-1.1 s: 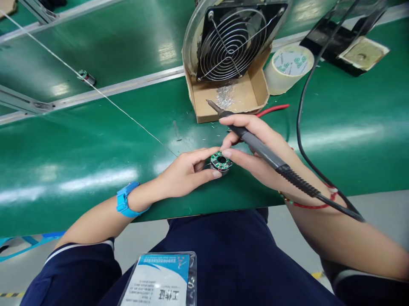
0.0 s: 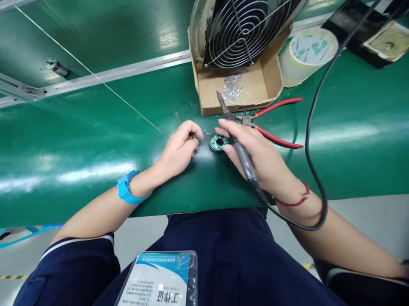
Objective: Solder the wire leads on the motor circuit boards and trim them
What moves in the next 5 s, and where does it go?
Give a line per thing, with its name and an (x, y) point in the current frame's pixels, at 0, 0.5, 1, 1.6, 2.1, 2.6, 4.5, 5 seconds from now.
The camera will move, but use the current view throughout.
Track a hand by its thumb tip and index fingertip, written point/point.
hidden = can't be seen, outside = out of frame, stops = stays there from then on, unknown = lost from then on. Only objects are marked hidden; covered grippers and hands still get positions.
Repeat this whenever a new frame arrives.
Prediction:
soldering iron: (238, 143) (286, 160) (280, 163) (277, 155) (314, 109) (301, 106) (299, 109) (310, 119)
red-handled wire cutters: (263, 124) (263, 124) (263, 124) (263, 124) (263, 124) (265, 124) (271, 110) (271, 110)
thin solder wire: (128, 104) (155, 100) (153, 105) (158, 115) (155, 104) (155, 115) (40, 54) (105, 79)
small motor with round green circuit board: (219, 143) (219, 143) (219, 143) (219, 143) (219, 143) (217, 147) (94, 22) (94, 22)
small motor with round green circuit board: hidden hidden hidden hidden hidden (148, 66) (94, 55) (161, 123)
left hand: (195, 144)/(202, 140) (198, 146)/(209, 141) (209, 147)/(219, 136) (218, 151)/(224, 136) (215, 152)/(225, 136) (222, 156)/(222, 141) (112, 60)/(104, 57) (174, 133)/(167, 115)
right hand: (225, 149)/(217, 122) (273, 154)/(266, 147) (270, 156)/(266, 148) (284, 150)/(270, 144) (280, 127)/(292, 95) (262, 136)/(277, 112) (283, 106)/(287, 87) unknown

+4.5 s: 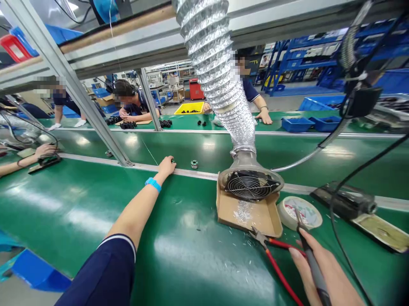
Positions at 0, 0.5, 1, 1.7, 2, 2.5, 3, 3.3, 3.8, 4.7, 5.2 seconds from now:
soldering iron: (311, 259) (313, 276) (316, 304) (269, 281) (269, 282) (264, 278) (242, 260) (264, 272) outside (286, 301) (331, 276)
thin solder wire: (151, 154) (172, 174) (173, 186) (184, 210) (185, 212) (183, 206) (181, 205) (183, 198) (184, 197) (191, 204) (190, 198)
small motor with round green circuit board: (172, 160) (190, 213) (221, 254) (235, 287) (235, 286) (234, 279) (232, 256) stops
left hand: (178, 163)/(175, 160) (197, 224)/(196, 206) (226, 273)/(224, 246) outside/(246, 286) outside/(246, 286) (237, 300)/(241, 273) (214, 265)/(224, 228) (219, 252)/(221, 256) (214, 249)/(216, 254) (229, 262)/(238, 249) (230, 265)/(242, 249)

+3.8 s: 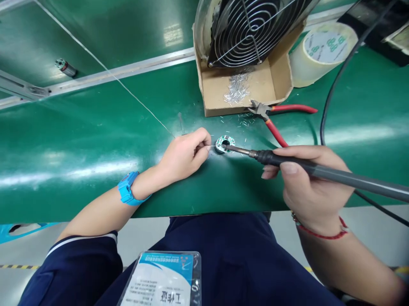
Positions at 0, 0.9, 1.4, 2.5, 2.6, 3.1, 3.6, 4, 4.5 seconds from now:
soldering iron: (304, 167) (295, 159) (346, 112) (291, 135) (287, 137) (311, 104) (327, 108) (335, 108) (327, 103)
red-handled wire cutters: (272, 116) (272, 116) (272, 116) (257, 152) (255, 152) (272, 109) (262, 128) stops
thin solder wire: (141, 103) (158, 112) (153, 104) (153, 108) (156, 109) (155, 107) (133, 85) (78, 39) (77, 57)
small motor with round green circuit board: (224, 144) (225, 144) (225, 145) (220, 151) (221, 151) (226, 152) (220, 136) (147, 9) outside
left hand: (203, 148)/(206, 151) (220, 151)/(228, 136) (221, 153)/(233, 135) (227, 157)/(223, 141) (227, 157)/(223, 141) (230, 164)/(233, 141) (215, 152)/(219, 127) (149, 40)/(143, 34) (140, 63)/(133, 56)
right hand: (273, 163)/(274, 151) (275, 152)/(270, 147) (321, 111)/(324, 80) (268, 158)/(269, 140) (264, 159)/(268, 142) (260, 128)/(290, 98) (302, 100)/(319, 68) (312, 95)/(315, 71) (312, 89)/(311, 70)

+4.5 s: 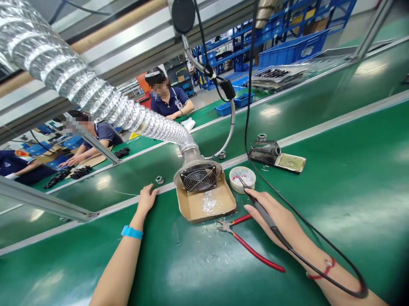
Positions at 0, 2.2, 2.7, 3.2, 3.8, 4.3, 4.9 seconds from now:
soldering iron: (263, 212) hidden hidden (269, 205) (268, 212) (268, 236) (223, 253)
thin solder wire: (127, 194) (117, 193) (118, 195) (133, 201) (140, 188) (128, 215) (141, 233)
small motor with round green circuit board: hidden hidden (162, 183) (162, 183) (163, 181) (154, 253) (195, 278)
left hand: (158, 188)/(155, 185) (170, 195)/(169, 192) (170, 195)/(169, 192) (169, 193)/(168, 192) (177, 174)/(175, 171) (188, 246)/(187, 228) (209, 299)/(214, 262)

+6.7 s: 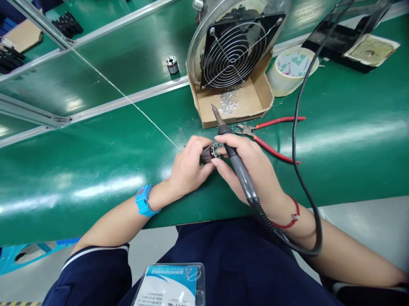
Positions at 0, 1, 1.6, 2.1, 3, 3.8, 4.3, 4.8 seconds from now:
soldering iron: (234, 157) (268, 147) (260, 146) (230, 145) (288, 151) (284, 153) (300, 128) (313, 107)
thin solder wire: (150, 120) (157, 135) (149, 125) (96, 63) (159, 108) (162, 118) (160, 127) (164, 122)
small motor with round green circuit board: (212, 152) (230, 165) (225, 159) (219, 144) (222, 144) stops
small motor with round green circuit board: (172, 65) (172, 65) (172, 65) (129, 80) (173, 117) stops
left hand: (216, 157)/(213, 146) (233, 176)/(234, 157) (230, 173)/(226, 154) (140, 92)/(131, 82) (197, 139)/(198, 148) (210, 142)/(212, 152) (219, 150)/(223, 138) (220, 155)/(227, 140)
right hand: (214, 162)/(213, 142) (233, 152)/(228, 129) (226, 160)/(232, 126) (222, 151)/(216, 134) (256, 152)/(256, 133) (266, 151)/(262, 141) unknown

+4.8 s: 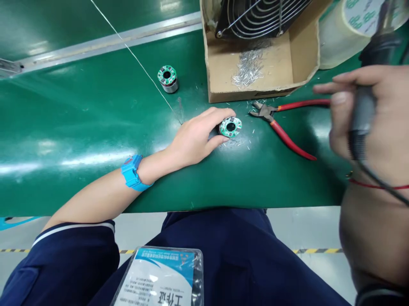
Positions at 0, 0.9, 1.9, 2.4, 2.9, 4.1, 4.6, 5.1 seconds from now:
soldering iron: (369, 85) (296, 123) (277, 134) (277, 138) (276, 137) (344, 90) (341, 104) (343, 106)
red-handled wire cutters: (278, 118) (274, 148) (259, 145) (259, 146) (258, 146) (284, 116) stops
thin solder wire: (155, 85) (157, 97) (158, 93) (160, 91) (161, 91) (158, 84) outside outside
small motor with round green circuit board: (231, 128) (233, 139) (230, 133) (229, 134) (229, 134) (231, 137) outside (110, 20)
small motor with round green circuit board: hidden hidden hidden hidden hidden outside outside (153, 1)
left hand: (223, 139)/(236, 122) (233, 152)/(234, 134) (227, 143)/(232, 126) (226, 144)/(232, 127) (226, 144)/(233, 127) (224, 147)/(241, 123) (140, 19)/(129, 3) (157, 4)/outside
right hand: (312, 106)/(329, 75) (267, 152)/(268, 136) (267, 151)/(255, 136) (268, 152)/(260, 140) (267, 152)/(256, 138) (306, 100)/(308, 76) (308, 102)/(329, 69) (311, 99)/(339, 55)

